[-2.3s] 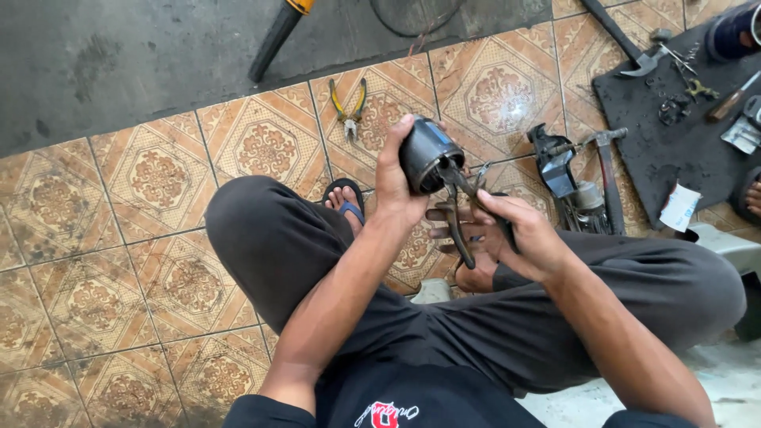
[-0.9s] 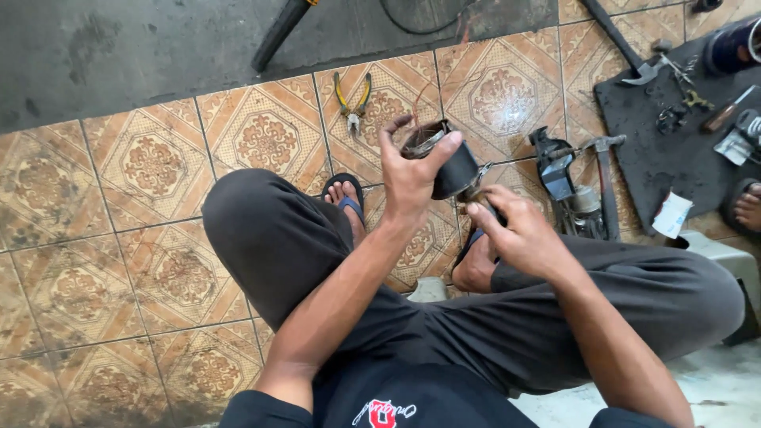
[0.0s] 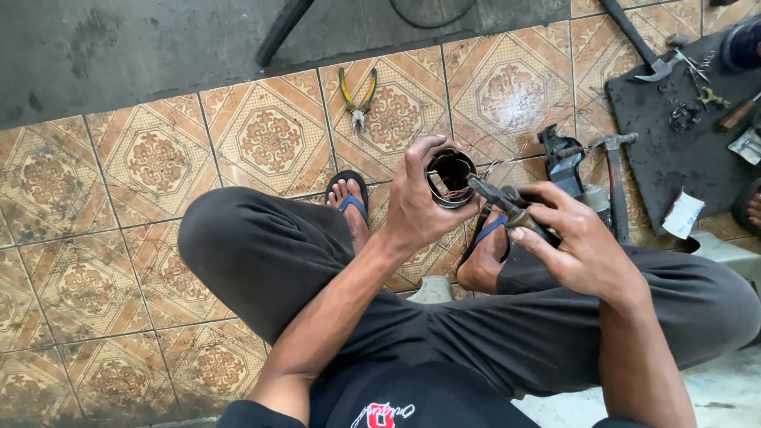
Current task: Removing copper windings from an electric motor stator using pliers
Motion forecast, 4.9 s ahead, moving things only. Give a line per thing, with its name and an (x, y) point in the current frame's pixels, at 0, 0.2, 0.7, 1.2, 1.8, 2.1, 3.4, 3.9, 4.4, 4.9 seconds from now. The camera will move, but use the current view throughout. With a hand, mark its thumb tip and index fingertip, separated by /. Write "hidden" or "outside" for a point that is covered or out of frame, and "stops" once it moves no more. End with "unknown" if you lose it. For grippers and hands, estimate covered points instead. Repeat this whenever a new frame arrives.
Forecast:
black cylindrical motor stator: (451, 177) (451, 180) (463, 188) (462, 196) (421, 160) (435, 164) (435, 159) (436, 160) (421, 156) (434, 161)
large dark-handled pliers: (507, 203) (509, 205) (517, 199) (517, 205) (475, 219) (452, 213) (465, 214) (466, 214) (450, 219) (467, 209)
copper winding wire: (461, 190) (462, 192) (472, 181) (528, 154) (460, 160) (431, 163) (434, 178) (431, 171) (429, 163) hidden
left hand: (476, 198)/(439, 137) (475, 197)/(441, 141) (492, 205)/(465, 156) (496, 218)/(463, 165) (401, 116)/(407, 133) (416, 119)/(428, 140) (415, 118)/(439, 131) (419, 123)/(431, 132) (398, 117)/(406, 130) (417, 126)/(415, 135)
right hand: (517, 237)/(517, 226) (521, 237)/(517, 225) (529, 224)/(525, 243) (526, 230)/(520, 257) (509, 230)/(495, 235) (482, 232)/(470, 222) (489, 203)/(495, 235) (490, 210)/(493, 241) (478, 234)/(473, 253) (486, 214)/(479, 247)

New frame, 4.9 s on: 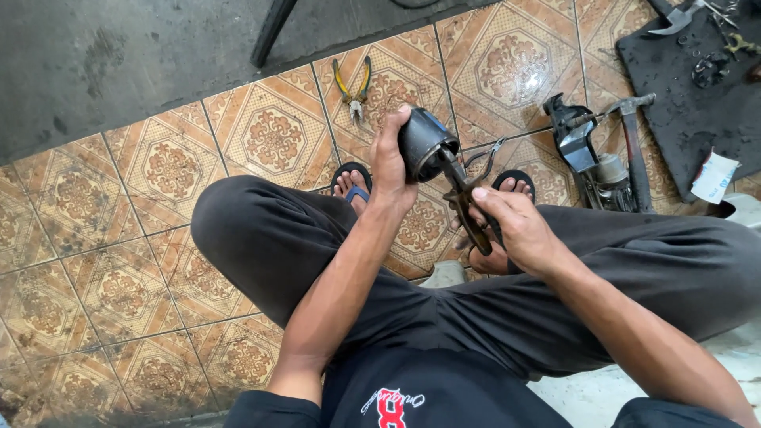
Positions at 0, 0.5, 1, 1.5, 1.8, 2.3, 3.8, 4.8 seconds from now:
black cylindrical motor stator: (427, 144) (428, 145) (404, 143) (440, 160) (454, 165) (465, 177) (436, 165) (424, 144)
large dark-handled pliers: (461, 188) (461, 189) (504, 179) (501, 177) (494, 185) (629, 141) (612, 239) (593, 263)
copper winding wire: hidden hidden hidden (444, 166) (497, 143) (625, 89) (595, 221) (569, 248)
left hand: (405, 110)/(407, 120) (413, 102)/(403, 112) (392, 110)/(393, 120) (471, 183)/(408, 102) (473, 188)/(438, 106) (467, 198)/(469, 127) (462, 176)/(446, 155) (454, 155)/(436, 132)
right hand: (480, 192)/(477, 225) (485, 183)/(476, 195) (535, 176)/(533, 216) (500, 200)/(512, 215) (492, 206)/(497, 207) (656, 166)/(619, 179) (618, 279)/(606, 285) (599, 297)/(594, 302)

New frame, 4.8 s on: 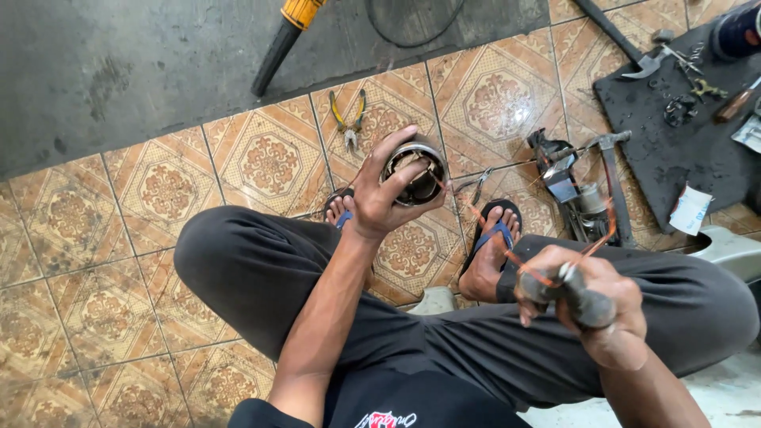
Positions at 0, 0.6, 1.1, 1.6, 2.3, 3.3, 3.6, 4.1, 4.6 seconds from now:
black cylindrical motor stator: (415, 172) (403, 159) (413, 169) (395, 161) (382, 164) (361, 161) (362, 164) (349, 162) (395, 169)
large dark-handled pliers: (573, 294) (522, 226) (449, 227) (464, 224) (468, 216) (515, 194) (503, 216) (532, 201) (568, 149)
copper winding wire: (551, 278) (533, 170) (440, 92) (358, 24) (352, 56) (320, 58) (341, 59) (352, 54) (366, 55)
left hand: (443, 184)/(427, 162) (429, 169)/(410, 161) (389, 133)/(400, 151) (382, 131)/(379, 144) (412, 154)/(384, 158) (327, 143)/(342, 138) (343, 147)/(347, 154) (323, 146)/(333, 147) (359, 146)/(377, 148)
right hand: (578, 327)/(574, 332) (564, 249)/(520, 241) (474, 225)/(468, 247) (496, 233)/(477, 233) (470, 240)/(463, 233) (510, 215)/(522, 209) (509, 238)/(511, 238) (531, 218)/(550, 217) (603, 147)/(590, 181)

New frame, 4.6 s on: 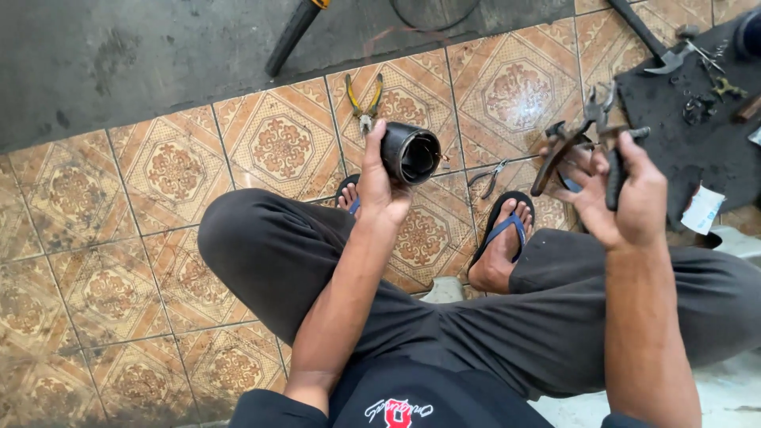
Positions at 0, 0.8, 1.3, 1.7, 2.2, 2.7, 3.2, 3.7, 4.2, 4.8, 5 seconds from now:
black cylindrical motor stator: (410, 153) (420, 160) (429, 165) (421, 161) (431, 166) (433, 165) (432, 165) (400, 147) (400, 152) (423, 162) (424, 163)
large dark-handled pliers: (591, 136) (457, 199) (453, 203) (451, 201) (457, 201) (463, 200) (453, 205) (434, 233) (462, 219) (491, 200) (483, 212)
copper winding wire: (386, 33) (393, 48) (410, 43) (395, 46) (418, 43) (418, 43) (405, 116) (395, 178) (415, 165) (435, 185) (425, 185)
left hand: (375, 128)/(392, 132) (394, 126)/(404, 143) (413, 131)/(417, 148) (398, 124)/(406, 143) (411, 129)/(416, 145) (417, 132)/(421, 146) (412, 127)/(417, 142) (367, 116)/(383, 130) (367, 118)/(383, 134) (400, 128)/(409, 143) (402, 128)/(413, 142)
right hand: (628, 135)/(613, 169) (483, 183)/(489, 216) (476, 191)/(463, 208) (479, 180)/(485, 218) (482, 177)/(483, 210) (483, 175)/(483, 207) (467, 190)/(466, 226) (438, 246)/(446, 282) (477, 237)/(483, 263) (487, 225)/(503, 216) (487, 239)/(499, 230)

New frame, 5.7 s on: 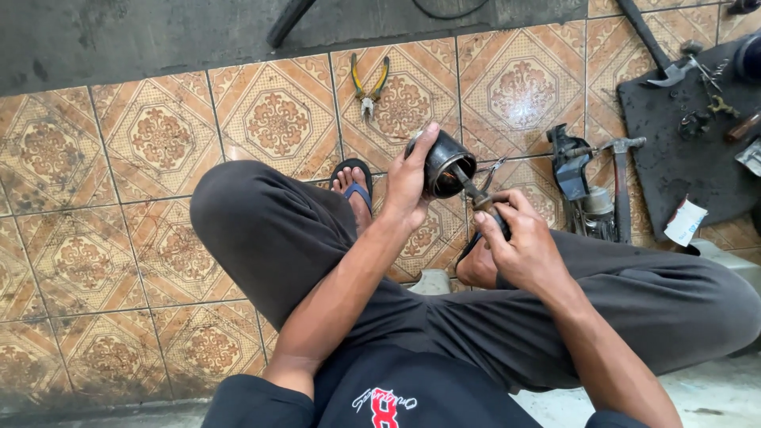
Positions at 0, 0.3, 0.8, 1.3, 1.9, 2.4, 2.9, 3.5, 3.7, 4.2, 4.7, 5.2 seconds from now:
black cylindrical motor stator: (445, 163) (449, 167) (439, 160) (452, 171) (440, 165) (449, 170) (443, 163) (451, 169) (438, 161) (456, 172) (470, 183) (487, 200)
large dark-handled pliers: (482, 201) (479, 201) (486, 208) (480, 209) (490, 212) (483, 206) (486, 209) (481, 200) (492, 215) (523, 203) (520, 201) (699, 173)
copper winding wire: (449, 175) (453, 185) (448, 173) (462, 185) (454, 176) (460, 177) (459, 176) (470, 173) (473, 172) (485, 172) (552, 158) (641, 138)
left hand: (434, 128)/(436, 146) (440, 130)/(441, 149) (422, 124)/(427, 146) (449, 137)/(442, 154) (433, 129)/(429, 147) (446, 135)/(439, 152) (440, 131)/(432, 148) (455, 137)/(436, 148) (449, 135)/(417, 133) (481, 192)/(456, 137) (485, 195)/(478, 145) (490, 218)/(503, 159)
right hand: (479, 217)/(485, 236) (478, 218)/(485, 227) (482, 231)/(495, 228) (475, 222)/(483, 226) (492, 232)/(503, 234) (480, 220)/(488, 222) (482, 229)/(497, 230) (475, 210)/(488, 214) (498, 219)/(503, 221) (527, 230)/(530, 219) (524, 226)/(527, 219) (712, 207)/(671, 225)

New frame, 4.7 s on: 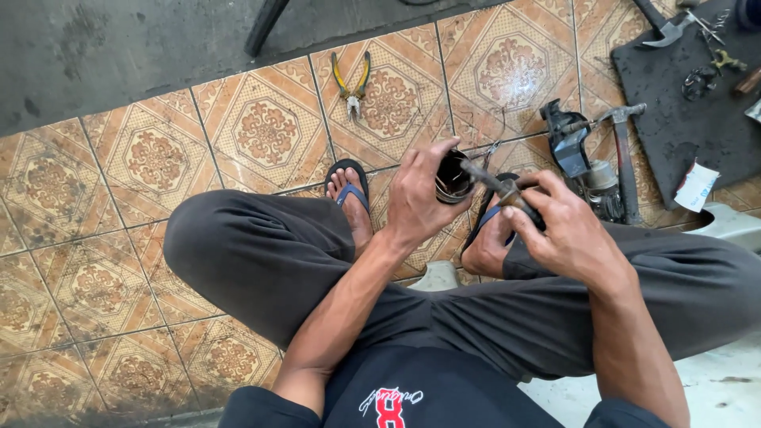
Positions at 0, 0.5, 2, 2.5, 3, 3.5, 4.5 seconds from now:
black cylindrical motor stator: (453, 177) (473, 193) (426, 168) (379, 141) (410, 150) (430, 160) (435, 158)
large dark-handled pliers: (507, 191) (682, 151) (656, 298) (521, 187) (452, 199) (456, 194) (458, 193)
copper winding wire: (532, 146) (620, 119) (619, 277) (452, 119) (349, 20) (413, 7) (401, 20)
left hand: (471, 188)/(457, 139) (479, 210)/(484, 150) (461, 178)/(438, 159) (353, 111)/(358, 128) (379, 113)/(392, 131) (409, 126)/(417, 139) (419, 125)/(424, 142)
right hand: (512, 217)/(516, 208) (698, 186)/(659, 207) (651, 300)/(634, 288) (533, 218)/(528, 226) (488, 203)/(473, 211) (481, 170)/(477, 198) (480, 176)/(472, 196)

